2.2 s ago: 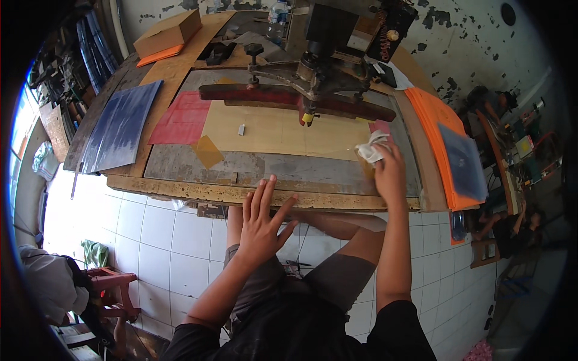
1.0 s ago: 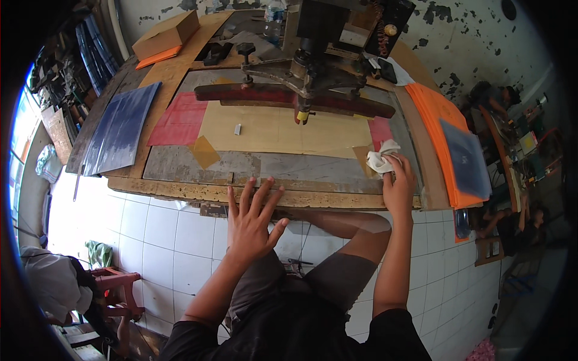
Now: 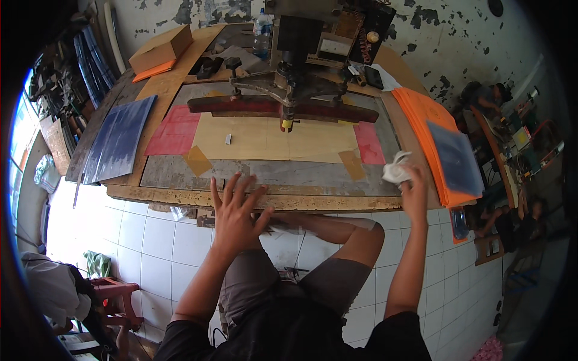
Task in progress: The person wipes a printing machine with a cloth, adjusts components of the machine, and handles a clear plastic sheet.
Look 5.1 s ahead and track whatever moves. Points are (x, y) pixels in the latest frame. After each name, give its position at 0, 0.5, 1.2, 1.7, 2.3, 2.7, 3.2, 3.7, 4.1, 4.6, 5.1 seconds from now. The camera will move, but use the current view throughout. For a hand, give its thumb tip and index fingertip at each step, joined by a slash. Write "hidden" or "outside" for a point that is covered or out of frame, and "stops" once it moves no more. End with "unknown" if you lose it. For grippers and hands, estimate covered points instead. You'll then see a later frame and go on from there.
white cloth: (397, 169) (424, 153) stops
clear plastic sheet: (303, 177) (299, 172) (302, 5) outside (290, 9) outside outside outside outside outside (312, 32)
left hand: (270, 210)/(264, 189) (258, 177)/(254, 161) (215, 1)/outside outside outside outside outside outside outside (306, 14)/outside (302, 40)/(305, 14)
right hand: (403, 183)/(401, 165) (339, 166)/(337, 148) (405, 27)/(422, 9) (392, 7)/outside (379, 19)/outside (387, 19)/(412, 7) (395, 11)/(446, 7) (407, 10)/(461, 13) (412, 13)/(454, 10) (321, 35)/outside (347, 22)/outside

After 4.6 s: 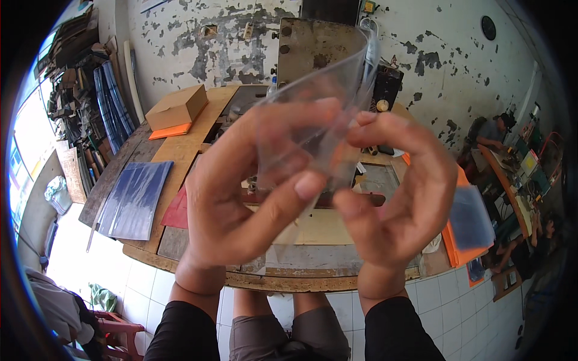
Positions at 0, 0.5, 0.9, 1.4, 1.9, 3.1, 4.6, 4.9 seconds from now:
clear plastic sheet: (316, 126) (329, 167) (334, 178) (331, 178) (324, 183) (326, 183) (327, 152) (327, 152)
left hand: (322, 172)/(296, 97) (317, 154)/(319, 117) (324, 169)/(334, 127) (324, 147)/(327, 139) (324, 145)/(326, 142) (326, 145)/(326, 141) (286, 98)/(294, 102) (289, 99)/(295, 103)
right hand: (336, 181)/(389, 107) (362, 142)/(363, 109) (364, 133)/(364, 115) (367, 135)/(364, 119) (367, 133)/(360, 119) (367, 132)/(362, 120) (389, 115)/(404, 89) (389, 115)/(404, 91)

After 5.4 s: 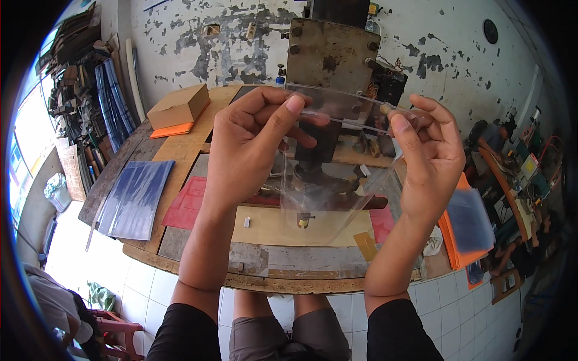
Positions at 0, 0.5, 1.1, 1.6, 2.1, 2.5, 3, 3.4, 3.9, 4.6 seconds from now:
clear plastic sheet: (334, 153) (334, 153) (330, 153) (324, 150) (324, 150) (324, 151) (321, 155) (321, 146) (324, 164) (327, 169)
right hand: (394, 118)/(409, 95) (393, 116)/(407, 94) (386, 115)/(402, 90) (389, 116)/(401, 89) (393, 116)/(400, 96) (397, 119)/(404, 100) (406, 115)/(407, 94) (383, 120)/(400, 93) (319, 173)/(374, 86) (396, 147)/(396, 98)

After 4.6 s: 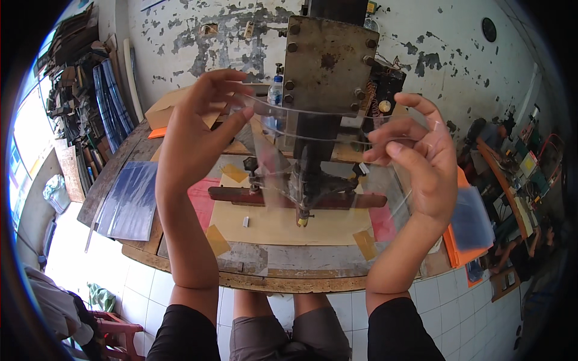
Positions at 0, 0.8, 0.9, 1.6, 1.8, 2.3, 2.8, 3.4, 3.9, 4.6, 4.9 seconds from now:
clear plastic sheet: (325, 167) (325, 196) (326, 196) (317, 209) (317, 214) (316, 184) (345, 178) (482, 189) (465, 215) (466, 225) (466, 225)
left hand: (245, 108)/(242, 82) (301, 152)/(313, 154) (303, 153)/(315, 158) (307, 176)/(313, 180) (302, 183)/(310, 185) (300, 156)/(297, 138) (282, 144)/(280, 122) (261, 120)/(263, 103) (255, 122)/(254, 105) (184, 174)/(213, 168) (142, 204)/(141, 197)
right hand: (395, 145)/(395, 95) (371, 141)/(371, 106) (370, 140)/(369, 108) (354, 149)/(356, 121) (351, 151)/(352, 124) (374, 134)/(374, 111) (430, 131)/(409, 129) (500, 214)/(496, 209) (496, 222)/(494, 224) (394, 261)/(401, 245) (382, 283)/(385, 278)

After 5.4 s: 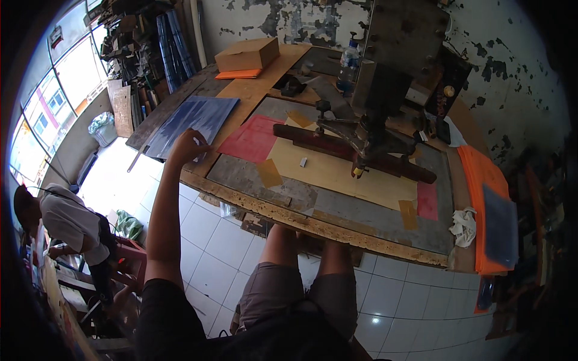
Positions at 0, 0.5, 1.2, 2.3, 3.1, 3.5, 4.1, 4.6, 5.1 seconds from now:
white cloth: (463, 227) (463, 227) (463, 227) (463, 227) (464, 226) (454, 215) (335, 207) (327, 209) (362, 237)
clear plastic sheet: (191, 126) (196, 126) (188, 129) (198, 89) (361, 216) stops
left hand: (209, 149)/(201, 144) (216, 145)/(210, 141) (211, 150)/(207, 144) (212, 92)/(217, 81) (331, 276)/(338, 248) (342, 282)/(350, 252) stops
right hand: (348, 321)/(349, 319) (352, 307)/(354, 306) (356, 259)/(369, 245) (360, 266)/(368, 248) (456, 235)/(470, 224) (451, 224)/(456, 203) (346, 225)/(329, 209) (346, 219)/(333, 199) (373, 251)/(362, 233)

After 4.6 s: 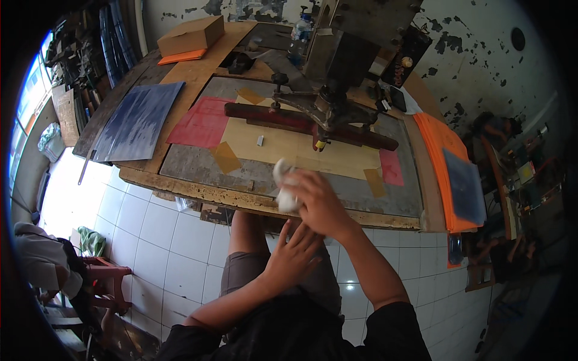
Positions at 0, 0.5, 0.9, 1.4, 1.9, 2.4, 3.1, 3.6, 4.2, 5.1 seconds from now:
white cloth: (286, 186) (329, 208) (334, 214) (323, 171) (352, 194) (332, 198) (338, 199) (314, 221) (357, 189) (386, 163)
left hand: (316, 262)/(320, 233) (317, 261)/(322, 231) (317, 260)/(322, 231) (318, 260)/(322, 234) (322, 253)/(326, 222) (302, 223)/(305, 196) (294, 228)/(293, 195) (298, 235)/(298, 209) (300, 243)/(305, 223) (294, 220)/(292, 186)
right hand: (309, 193)/(293, 176) (342, 221)/(328, 205) (343, 226)/(331, 210) (317, 195)/(310, 178) (346, 213)/(347, 195) (323, 214)/(326, 194) (334, 221)/(331, 199) (313, 244)/(302, 224) (350, 209)/(350, 189) (377, 176)/(380, 164)

